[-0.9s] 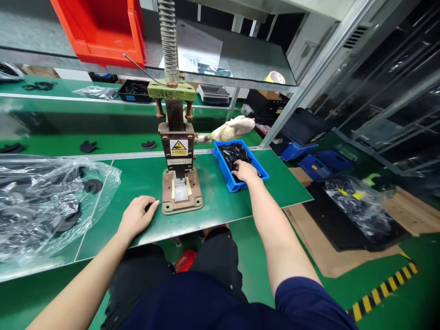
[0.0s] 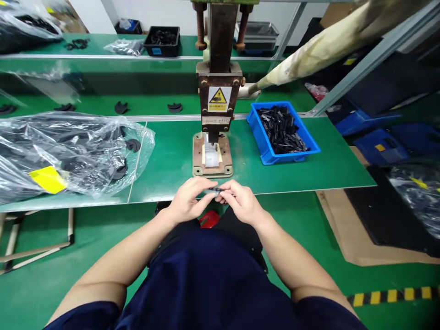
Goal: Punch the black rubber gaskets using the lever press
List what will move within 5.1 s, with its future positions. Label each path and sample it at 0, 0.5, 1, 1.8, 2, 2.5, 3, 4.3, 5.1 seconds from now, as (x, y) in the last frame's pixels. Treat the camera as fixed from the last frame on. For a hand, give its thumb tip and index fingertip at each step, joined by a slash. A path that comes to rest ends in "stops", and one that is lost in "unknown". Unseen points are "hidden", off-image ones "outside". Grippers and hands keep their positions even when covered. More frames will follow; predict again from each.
cloth-wrapped press lever: (330, 49) (330, 49) (289, 92) (253, 130) (251, 126) (254, 128) (257, 131) (259, 130) (254, 128)
narrow black strip: (212, 190) (213, 190) (208, 147) (208, 147) (208, 147) (208, 147) (208, 147) hidden hidden
curved black rubber gasket: hidden hidden hidden hidden hidden (144, 140) (169, 139) (213, 141) (203, 144)
left hand: (213, 195)/(218, 184) (210, 194)/(213, 190) (202, 150)/(206, 149) (197, 148)/(200, 146) (158, 140)/(150, 136) (152, 148)/(143, 135) (178, 147)/(168, 149) (215, 150)/(212, 145) (140, 145)/(131, 144)

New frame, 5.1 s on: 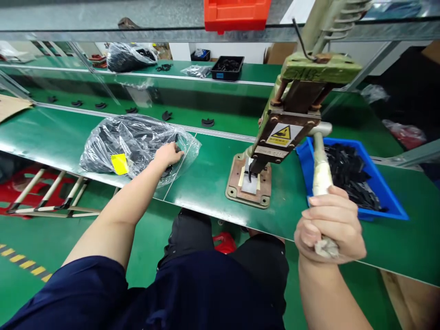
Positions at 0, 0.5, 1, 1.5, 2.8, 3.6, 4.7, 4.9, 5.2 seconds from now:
cloth-wrapped press lever: (322, 179) (322, 180) (322, 179) (322, 181) (321, 181) (321, 180) outside stops
narrow black strip: hidden hidden hidden hidden hidden hidden (250, 196) (257, 207) (260, 212)
curved black rubber gasket: (250, 172) (250, 172) (250, 172) (250, 172) (250, 172) (250, 172) (245, 191) (253, 205) (254, 210)
curved black rubber gasket: hidden hidden (183, 145) (203, 153) (239, 165) (243, 168) (233, 190) (239, 202) (240, 208)
left hand: (186, 154)/(179, 151) (186, 150)/(179, 146) (189, 151)/(183, 145) (200, 159)/(199, 156) (242, 170)/(237, 171) (246, 172)/(239, 171) (244, 188)/(232, 189) (250, 202)/(239, 202) (255, 208)/(242, 208)
right hand: (302, 222)/(307, 227) (300, 218)/(307, 226) (301, 219)/(307, 227) (306, 224)/(306, 227) (306, 223)/(308, 228) (307, 224)/(308, 230) (255, 200)/(261, 188) (243, 206)/(246, 203) (246, 211)/(250, 210)

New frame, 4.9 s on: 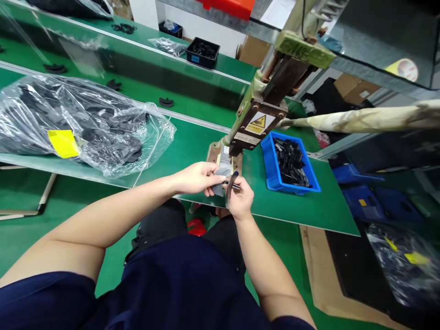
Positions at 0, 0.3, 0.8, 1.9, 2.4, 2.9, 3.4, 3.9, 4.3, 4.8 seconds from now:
narrow black strip: (234, 186) (236, 190) (240, 193) hidden hidden hidden hidden hidden hidden hidden
curved black rubber gasket: (231, 184) (232, 188) (236, 192) hidden (217, 107) stops
curved black rubber gasket: (220, 182) (222, 187) (225, 190) (214, 175) (217, 108) stops
left hand: (231, 180)/(220, 181) (236, 184)/(223, 186) (239, 186)/(226, 188) (217, 168)/(210, 174) (207, 112)/(205, 117) (198, 156)/(193, 155) (203, 176)/(199, 174) stops
right hand: (223, 185)/(224, 183) (226, 190)/(228, 189) (228, 191)/(229, 190) (231, 195)/(231, 187) (249, 201)/(247, 200) (293, 173)/(295, 170) (277, 169)/(282, 169) (275, 168)/(281, 168) (276, 166)/(281, 166) (295, 167)/(298, 168)

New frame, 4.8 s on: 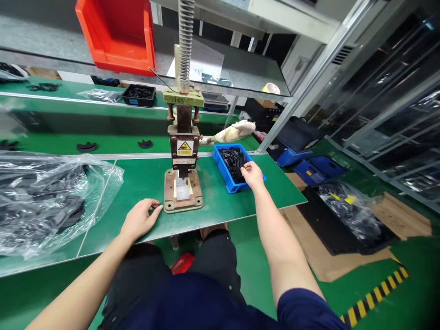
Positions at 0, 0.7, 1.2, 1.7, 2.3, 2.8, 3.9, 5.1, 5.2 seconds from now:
cloth-wrapped press lever: (230, 133) (230, 133) (230, 133) (233, 134) (215, 173) (211, 169) stops
narrow black strip: (243, 168) (191, 207) (184, 209) (178, 180) (181, 182) (177, 180) stops
curved black rubber gasket: hidden hidden hidden hidden hidden hidden (94, 190) (132, 185) (132, 185)
left hand: (161, 207)/(159, 206) (186, 220)/(186, 207) (179, 217)/(182, 215) (173, 184)/(178, 182) (175, 183)/(180, 183) (134, 190)/(134, 189) (102, 192)/(99, 187) (138, 195)/(134, 180) (137, 195)/(134, 178)
right hand: (238, 167)/(241, 167) (202, 211)/(204, 191) (194, 216)/(193, 196) (222, 130)/(214, 130) (209, 202)/(209, 198) (209, 201)/(207, 203) (208, 198)/(213, 202) stops

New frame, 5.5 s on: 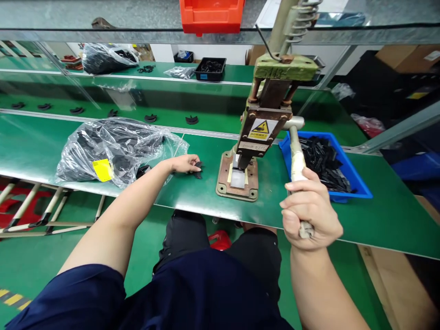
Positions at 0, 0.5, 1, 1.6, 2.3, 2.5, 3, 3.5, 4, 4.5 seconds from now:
curved black rubber gasket: (197, 168) (233, 162) (239, 164) (237, 171) stops
curved black rubber gasket: hidden (169, 170) (169, 170) (169, 170) (180, 163) (196, 161) (228, 161) stops
left hand: (203, 171)/(198, 167) (235, 162)/(228, 166) (242, 169)/(237, 167) (216, 178)/(218, 175) (182, 169)/(182, 163) (201, 162)/(199, 164) (234, 165)/(228, 164) (237, 167)/(225, 165) (236, 168)/(229, 165) (238, 168)/(229, 167)

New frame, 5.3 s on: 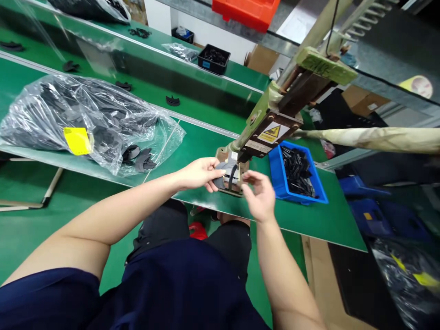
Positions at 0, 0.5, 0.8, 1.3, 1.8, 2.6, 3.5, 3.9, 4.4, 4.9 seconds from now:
narrow black strip: (232, 179) (241, 197) (240, 199) (238, 199) (237, 196) hidden hidden hidden hidden hidden
curved black rubber gasket: (232, 175) (234, 193) (231, 194) (235, 195) (233, 193) (218, 119) (214, 113) stops
curved black rubber gasket: (222, 174) (224, 189) (222, 192) (224, 201) (223, 199) (217, 120) (214, 115) stops
clear plastic bag of black gaskets: (91, 124) (91, 124) (91, 124) (91, 124) (91, 124) (91, 124) (105, 127) (114, 131) (121, 130) (121, 130)
curved black rubber gasket: hidden hidden hidden hidden hidden hidden hidden hidden (39, 94) (54, 95)
left hand: (232, 172)/(219, 173) (241, 190)/(227, 190) (236, 187)/(224, 185) (238, 193)/(225, 192) (240, 190)/(227, 190) (222, 116)/(219, 118) (101, 127)/(102, 134) (126, 140)/(123, 149) (21, 102)/(15, 102) (64, 106)/(58, 99)
right hand: (247, 182)/(253, 171) (232, 196)/(232, 194) (236, 202)/(236, 199) (237, 205)/(238, 203) (235, 203)/(235, 200) (252, 198)/(251, 194) (247, 197)/(247, 192) (246, 196)/(246, 192) (188, 165)/(188, 160) (175, 161)/(175, 154)

